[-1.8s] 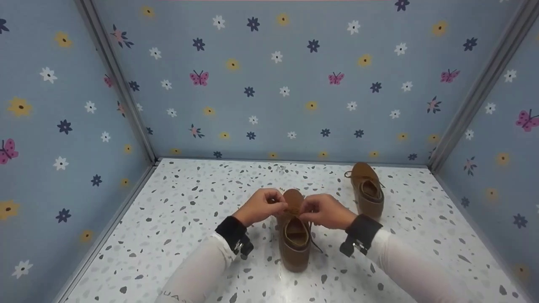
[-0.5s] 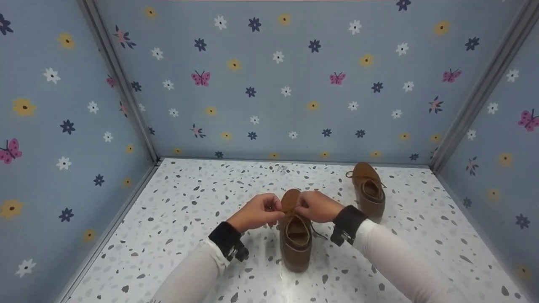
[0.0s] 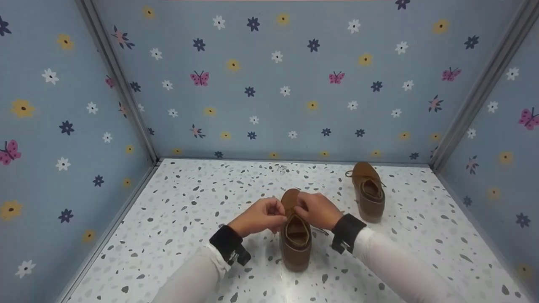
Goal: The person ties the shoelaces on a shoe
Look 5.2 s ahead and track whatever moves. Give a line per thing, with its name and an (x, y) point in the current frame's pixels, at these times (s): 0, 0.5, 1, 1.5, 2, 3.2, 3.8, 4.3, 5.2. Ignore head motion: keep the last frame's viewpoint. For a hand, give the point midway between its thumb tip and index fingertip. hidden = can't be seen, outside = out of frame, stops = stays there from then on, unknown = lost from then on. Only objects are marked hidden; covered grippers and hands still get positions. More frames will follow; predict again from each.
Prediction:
left hand: (279, 214) (280, 215) (281, 216) (282, 217) (284, 219) (285, 202) stops
right hand: (292, 204) (292, 206) (292, 206) (294, 205) (293, 205) (293, 204) (292, 205) (298, 208) (297, 216)

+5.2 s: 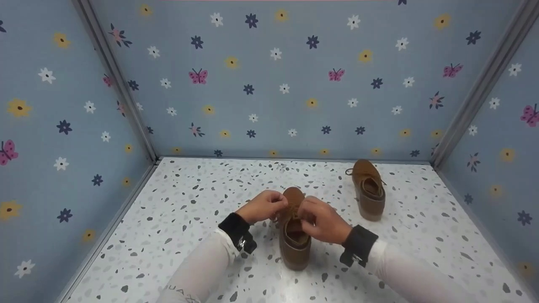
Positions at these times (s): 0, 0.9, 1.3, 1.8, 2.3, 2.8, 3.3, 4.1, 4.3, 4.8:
left hand: (282, 201) (275, 196) (276, 197) (279, 198) (278, 195) (275, 195) (272, 195) (271, 198) (270, 197) (269, 193)
right hand: (296, 215) (305, 202) (308, 199) (309, 197) (309, 196) (310, 194) (311, 194) (316, 201) (318, 199) (316, 196)

